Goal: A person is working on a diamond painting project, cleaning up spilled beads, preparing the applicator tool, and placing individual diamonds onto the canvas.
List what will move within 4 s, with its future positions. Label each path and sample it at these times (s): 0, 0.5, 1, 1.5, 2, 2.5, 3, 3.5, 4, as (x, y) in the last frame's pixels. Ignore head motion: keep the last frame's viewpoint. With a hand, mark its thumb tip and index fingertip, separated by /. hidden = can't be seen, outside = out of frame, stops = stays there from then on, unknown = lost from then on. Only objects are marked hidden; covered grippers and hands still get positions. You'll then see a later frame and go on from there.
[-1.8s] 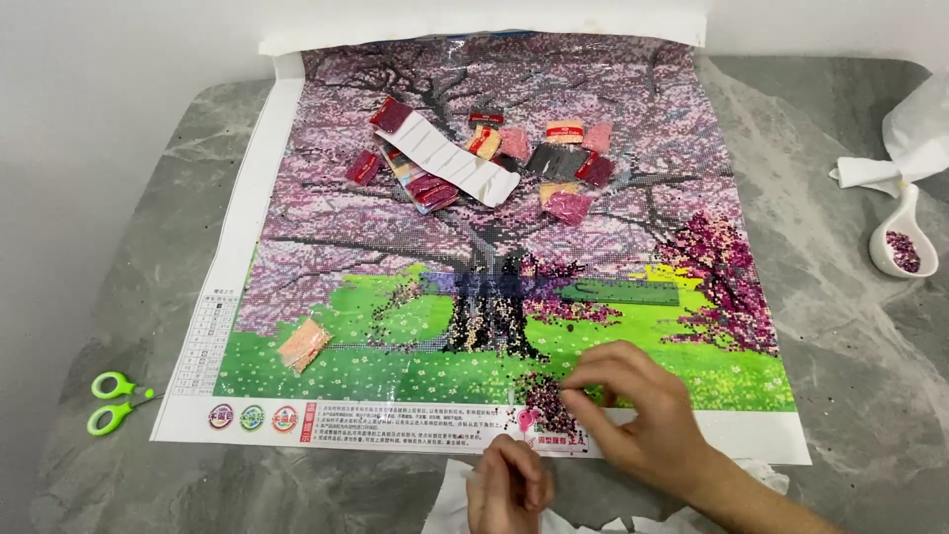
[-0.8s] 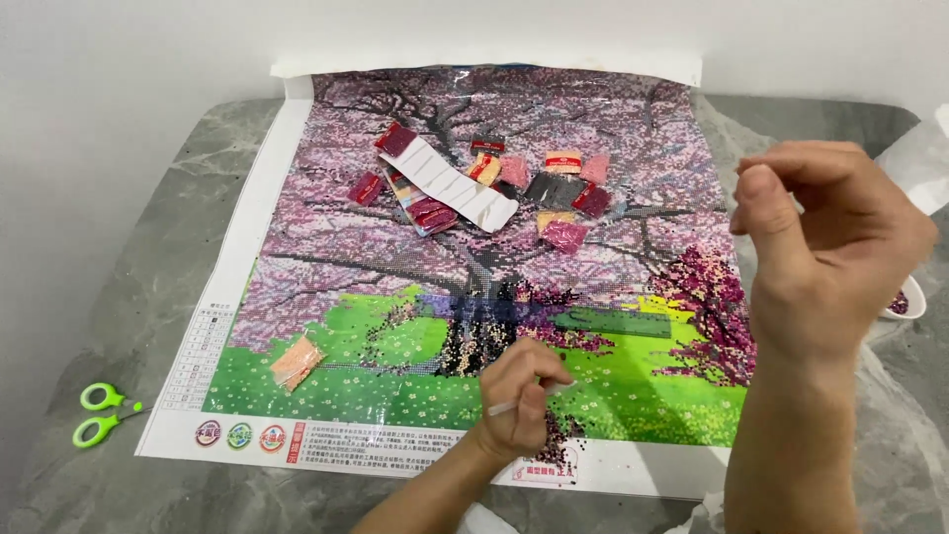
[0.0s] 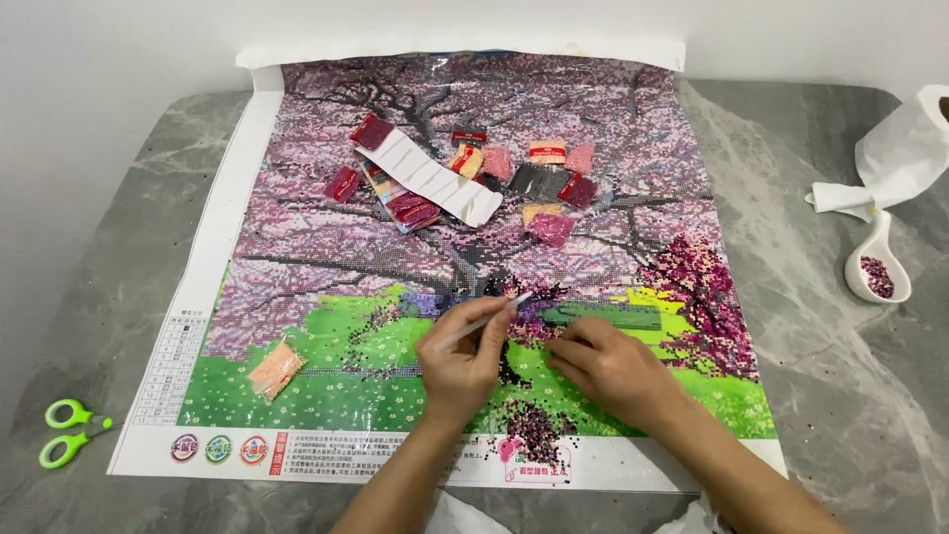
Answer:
translucent white applicator pen: (480, 322) (492, 324) (507, 337) (510, 338) (442, 216) (446, 227) (400, 201) (457, 203) (460, 222)
long white-backed strip of bead packets: (424, 172) (424, 172) (424, 172) (424, 172) (424, 172) (424, 172) (405, 164) (405, 145) (405, 145)
magenta bead packet: (550, 228) (550, 228) (550, 228) (550, 228) (549, 226) (555, 211) (562, 195) (568, 179) (568, 179)
pile of assorted small bead packets: (526, 175) (526, 175) (526, 175) (526, 175) (526, 175) (526, 175) (517, 158) (527, 157) (527, 157)
left hand: (509, 314)/(508, 306) (517, 326)/(514, 324) (538, 345)/(524, 341) (538, 348)/(527, 342) (469, 220)/(469, 212) (476, 227)/(484, 217) (430, 193)/(436, 190) (479, 195)/(488, 190) (478, 221)/(489, 221)
right hand: (553, 357)/(552, 348) (577, 353)/(580, 347) (573, 360)/(599, 360) (570, 365)/(597, 368) (555, 237)/(553, 219) (529, 249)/(523, 242) (523, 200)/(515, 187) (515, 238)/(510, 224) (514, 231)/(519, 205)

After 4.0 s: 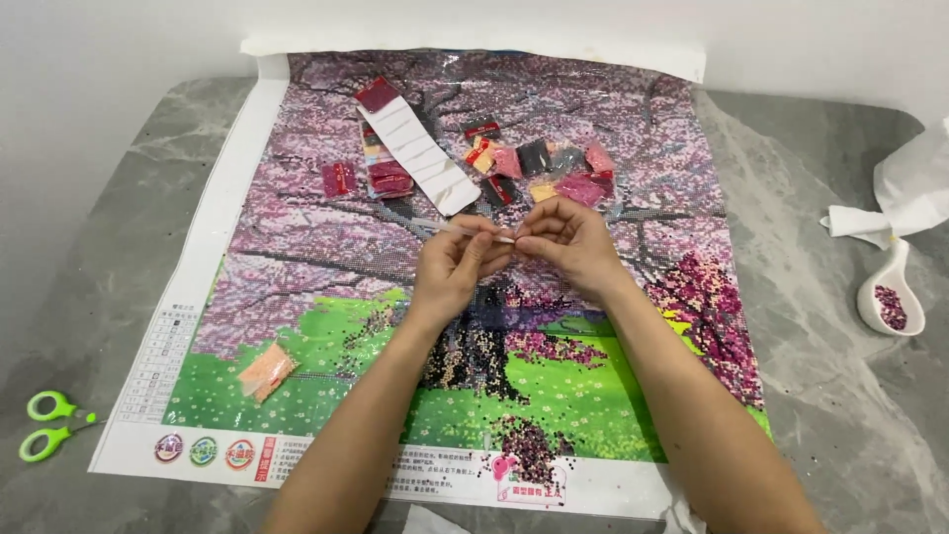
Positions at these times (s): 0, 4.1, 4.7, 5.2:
translucent white applicator pen: (466, 231) (473, 231) (487, 238) (443, 228)

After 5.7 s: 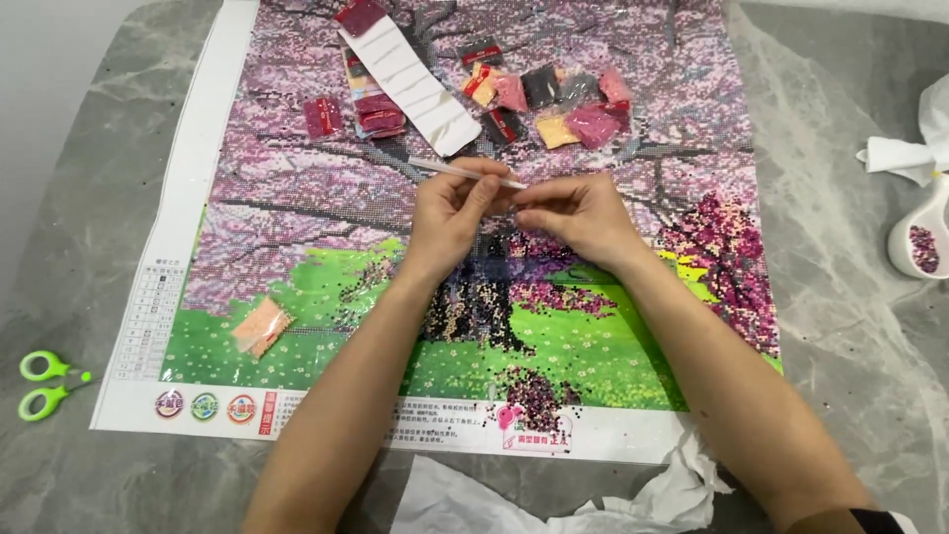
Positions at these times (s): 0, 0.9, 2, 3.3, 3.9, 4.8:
translucent white applicator pen: (467, 174) (346, 100) (473, 150) (483, 155) (484, 162) (495, 143)
left hand: (496, 174)/(507, 168) (394, 102)/(393, 79) (509, 156)/(513, 144) (507, 147)/(512, 151) (514, 159)/(522, 146) (519, 142)/(534, 123)
right hand: (519, 220)/(516, 201) (524, 210)/(514, 199) (523, 167)/(516, 163) (531, 139)/(523, 159) (534, 129)/(521, 154) (550, 122)/(542, 128)

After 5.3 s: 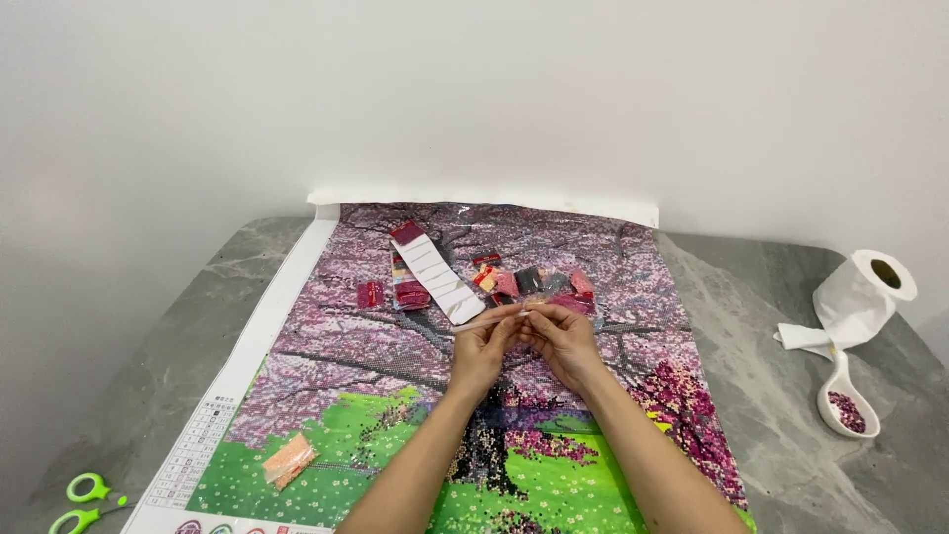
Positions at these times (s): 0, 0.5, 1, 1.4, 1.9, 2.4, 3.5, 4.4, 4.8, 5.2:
right hand: (531, 312)/(527, 306) (535, 323)/(533, 318) (535, 325)/(533, 321) (535, 319)/(529, 322) (539, 311)/(530, 322) (538, 313)/(530, 325) stops

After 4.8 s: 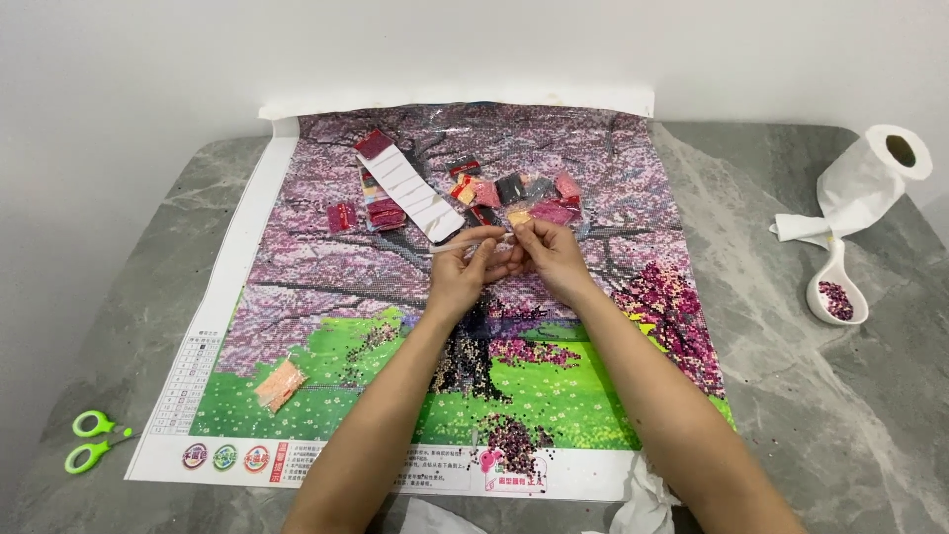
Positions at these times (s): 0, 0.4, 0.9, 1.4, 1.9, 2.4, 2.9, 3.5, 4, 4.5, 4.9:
translucent white applicator pen: (470, 243) (469, 242) (470, 242) (470, 240) (460, 229) (473, 267) (468, 284) (471, 286) (488, 288) (471, 284) (470, 287)
left hand: (494, 241)/(505, 233) (490, 238)/(501, 231) (490, 238)/(498, 230) (491, 238)/(502, 230) (480, 226)/(493, 220) (513, 261)/(536, 256) (523, 285)/(538, 278) (523, 284)/(538, 281) (529, 292)/(542, 276) (513, 294)/(532, 284) (507, 298)/(526, 291)
right hand: (516, 224)/(512, 242) (516, 226)/(512, 242) (515, 226)/(508, 241) (515, 224)/(509, 241) (528, 212)/(520, 221) (582, 260)/(570, 264) (576, 323)/(574, 300) (568, 314)/(575, 293) (563, 314)/(571, 291) (580, 333)/(572, 309) (595, 318)/(577, 316)

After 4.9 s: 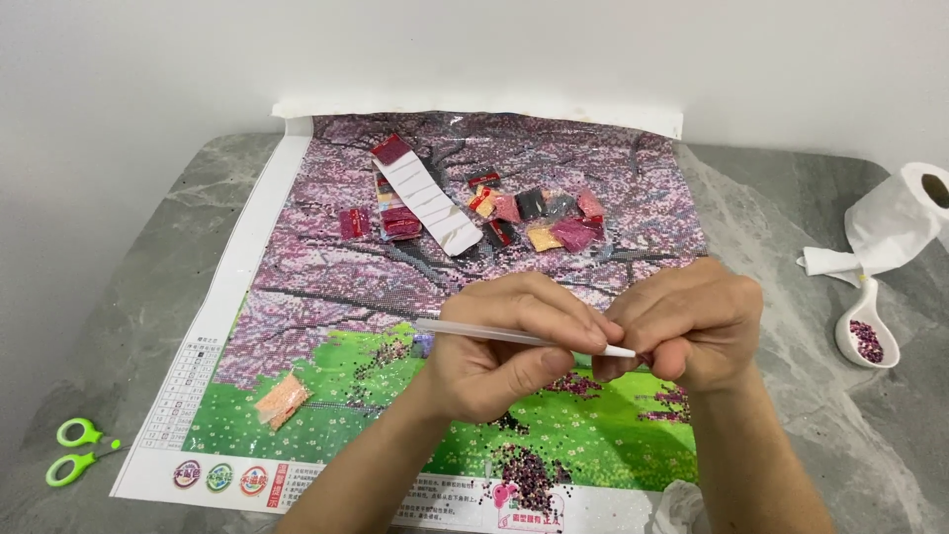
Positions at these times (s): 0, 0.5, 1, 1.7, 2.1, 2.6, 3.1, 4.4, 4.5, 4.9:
translucent white applicator pen: (525, 338) (526, 336) (533, 344) (546, 351) (563, 352) (562, 351) (564, 361) (559, 366) (554, 369) (539, 404)
left hand: (568, 354)/(591, 348) (573, 355)/(593, 343) (578, 363)/(601, 350) (595, 387)/(588, 367) (592, 384)/(589, 359) (588, 383)/(590, 356) (597, 389)/(594, 367) (584, 395)/(589, 379) (576, 392)/(593, 383) (572, 419)/(583, 419)
right hand: (665, 382)/(631, 369) (658, 373)/(630, 364) (645, 383)/(630, 367) (674, 422)/(647, 396) (691, 436)/(670, 384) (668, 438)/(663, 384) (672, 441)/(663, 390) (682, 408)/(669, 371) (644, 346)/(637, 325) (539, 278)/(537, 278)

